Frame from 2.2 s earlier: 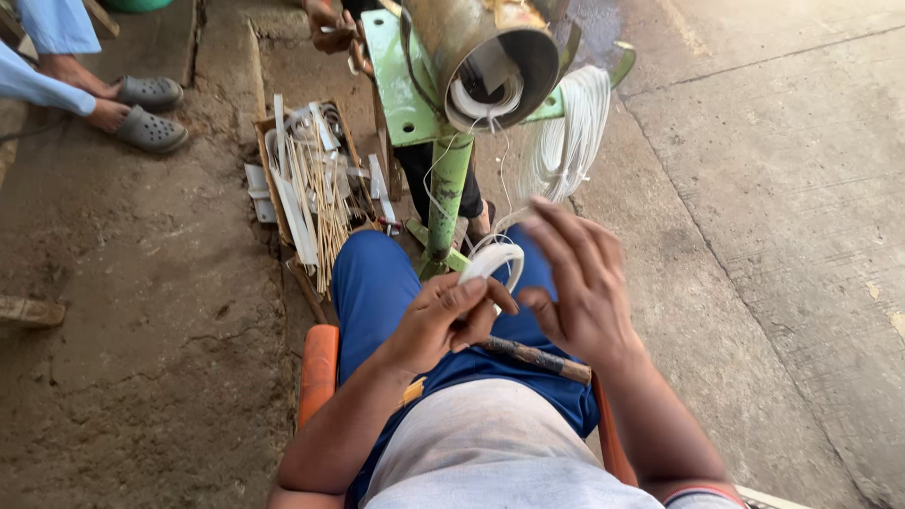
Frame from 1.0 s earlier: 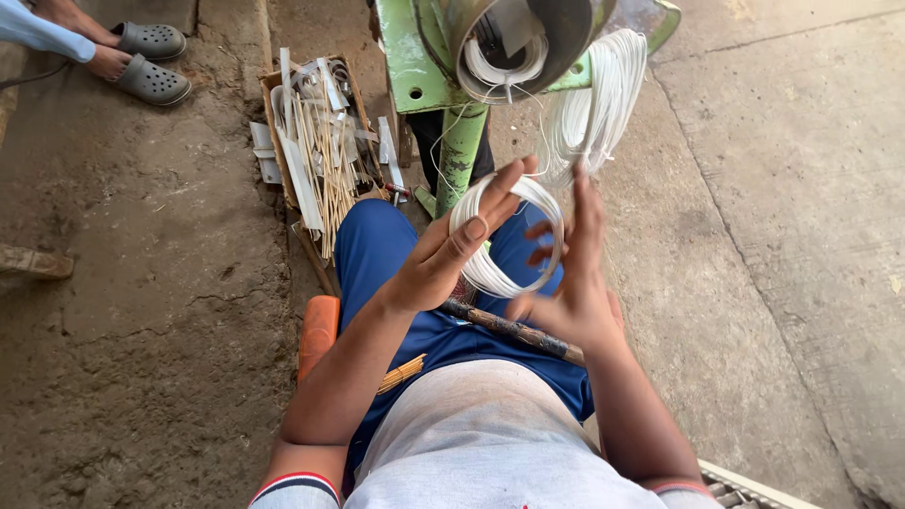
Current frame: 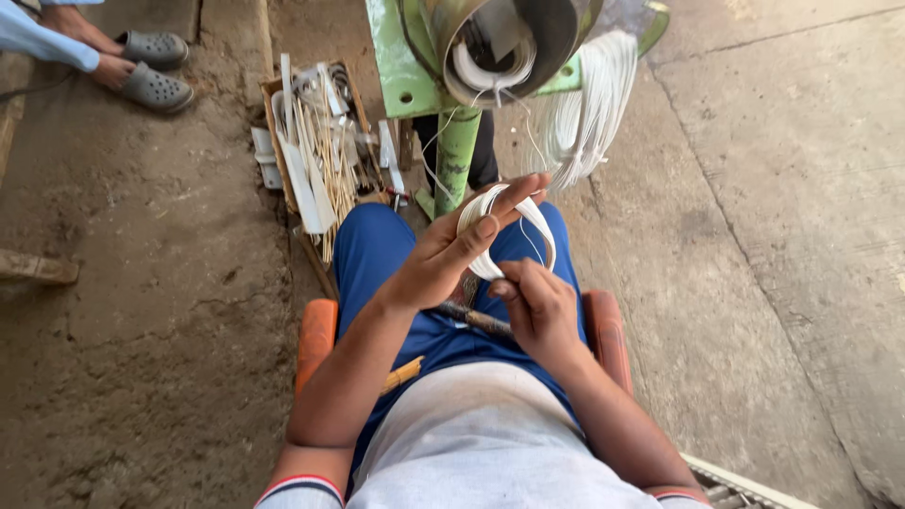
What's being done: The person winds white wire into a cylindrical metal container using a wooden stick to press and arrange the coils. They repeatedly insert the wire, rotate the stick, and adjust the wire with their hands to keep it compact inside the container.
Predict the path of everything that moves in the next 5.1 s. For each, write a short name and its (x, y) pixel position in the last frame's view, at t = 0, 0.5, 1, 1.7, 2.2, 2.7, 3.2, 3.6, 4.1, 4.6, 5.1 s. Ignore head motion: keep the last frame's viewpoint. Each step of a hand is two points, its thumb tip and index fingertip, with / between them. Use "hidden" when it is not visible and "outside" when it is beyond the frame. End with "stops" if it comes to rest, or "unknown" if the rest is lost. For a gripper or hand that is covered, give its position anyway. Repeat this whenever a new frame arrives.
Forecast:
white wire coil: (506, 233) (515, 241) (494, 245) (480, 241) (478, 245) (474, 254) (476, 258) stops
left hand: (488, 221)/(531, 168) (464, 234)/(492, 251) (458, 237)/(493, 255) (444, 250)/(483, 261) (442, 251)/(480, 262) (438, 259)/(478, 270) (439, 263)/(479, 274) stops
right hand: (495, 275)/(497, 269) (496, 285)/(496, 269) (517, 274)/(553, 241) (547, 229)/(552, 224) (540, 238)/(547, 233) stops

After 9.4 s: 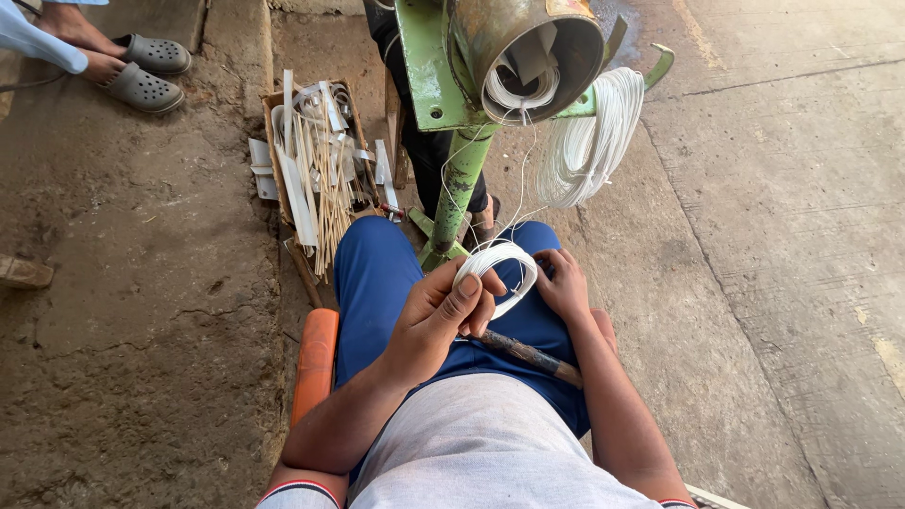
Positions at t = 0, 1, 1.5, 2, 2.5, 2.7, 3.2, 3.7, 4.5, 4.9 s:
white wire coil: (496, 279) (496, 280) (496, 280) (498, 281) (493, 278) (494, 269) (503, 253) (513, 235) (507, 254) (517, 239)
left hand: (466, 279)/(498, 297) (469, 280)/(500, 295) (468, 281)/(499, 296) (468, 281)/(499, 296) (467, 284)/(499, 291) (471, 262)/(505, 274) (499, 247)/(549, 233) (499, 237)/(502, 213) (472, 225)/(521, 228) (505, 240)/(522, 225)
right hand: (530, 266)/(534, 258) (531, 265)/(534, 259) (530, 266)/(534, 259) (529, 266)/(534, 260) (533, 261)/(536, 254) (578, 233)/(577, 223) (518, 218)/(509, 190) (537, 194)/(531, 182) (532, 215)/(530, 192) (558, 195)/(549, 189)

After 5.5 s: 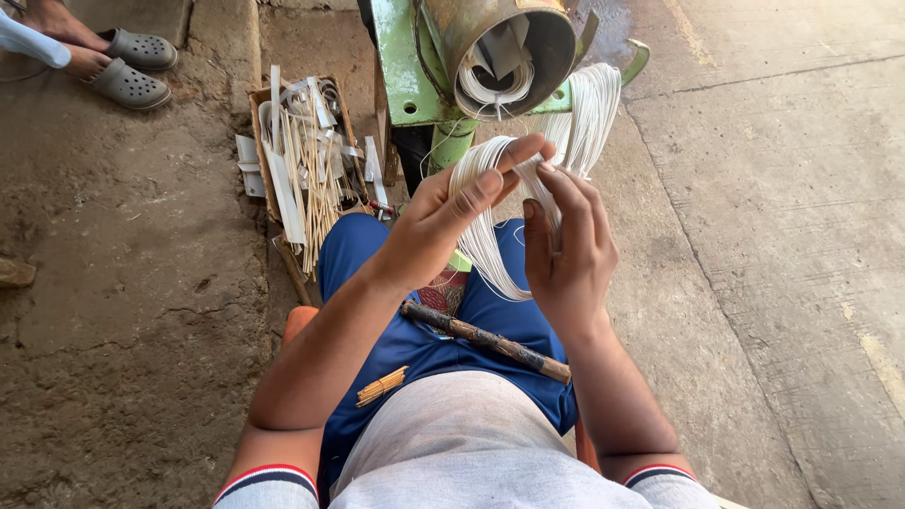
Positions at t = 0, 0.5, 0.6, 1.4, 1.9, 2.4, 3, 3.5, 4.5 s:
white wire coil: (505, 215) (502, 195) (503, 191) (524, 177) (521, 152) (508, 148) (510, 106) (516, 96) (511, 96)
left hand: (482, 181)/(528, 138) (486, 146)/(529, 130) (488, 135)/(533, 135) (517, 113)/(562, 92) (511, 101)/(552, 69) (471, 97)/(523, 102) (489, 145)/(505, 90) (493, 141)/(504, 83) (469, 125)/(486, 79)
right hand: (536, 205)/(549, 178) (493, 242)/(544, 162) (506, 233)/(538, 168) (546, 175)/(557, 135) (552, 147)/(551, 102) (549, 127)/(551, 90) (536, 87)/(550, 66) (537, 77)/(551, 69) (521, 79)/(537, 79)

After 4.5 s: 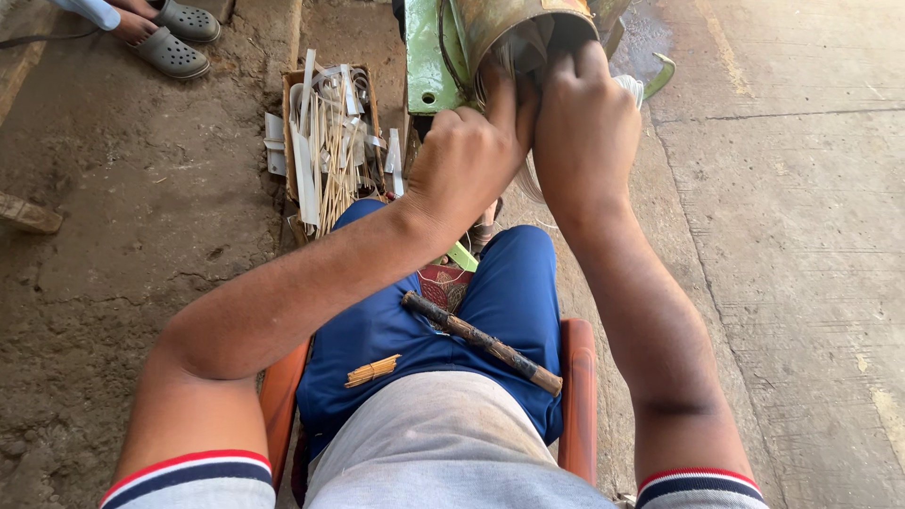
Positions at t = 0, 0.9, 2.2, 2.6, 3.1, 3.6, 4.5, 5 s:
white wire coil: (534, 99) (541, 106) (532, 129) stops
left hand: (488, 123)/(512, 79) (487, 128)/(485, 107) (476, 146)/(488, 114) (477, 139)/(488, 107) (475, 153)/(484, 110) (479, 141)/(484, 101) (488, 127)/(490, 104) (490, 129)/(487, 112)
right hand: (548, 83)/(563, 85) (560, 125)/(564, 66) (555, 136)/(555, 94) (563, 123)/(554, 90) (560, 116)/(562, 99) (533, 151)/(541, 95) (555, 102)/(577, 96) (567, 149)/(555, 92)

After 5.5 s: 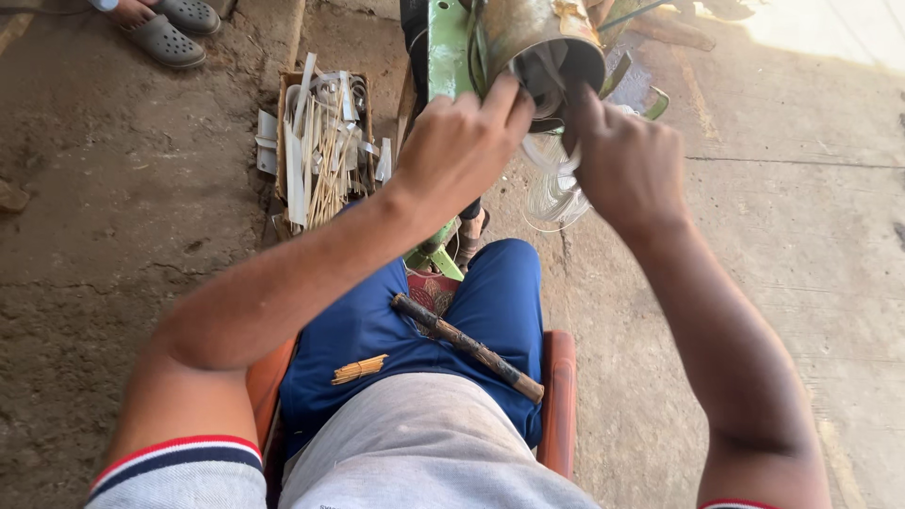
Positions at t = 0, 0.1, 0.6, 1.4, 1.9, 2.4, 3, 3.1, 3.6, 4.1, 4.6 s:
left hand: (492, 120)/(509, 98) (496, 128)/(518, 99) (540, 74)/outside (538, 75)/(484, 8) (505, 109)/(518, 75) (491, 126)/(518, 87) (492, 107)/(496, 98) (487, 115)/(494, 100) (497, 127)/(500, 111) (496, 116)/(500, 109) (493, 128)/(512, 102)
right hand: (588, 113)/(581, 97) (584, 127)/(577, 83) (572, 121)/(582, 71) (566, 122)/(582, 76) (560, 122)/(582, 78) (564, 129)/(579, 77) (571, 139)/(576, 78) (563, 142)/(574, 84) (573, 133)/(565, 83) (589, 136)/(573, 79) (574, 133)/(578, 87)

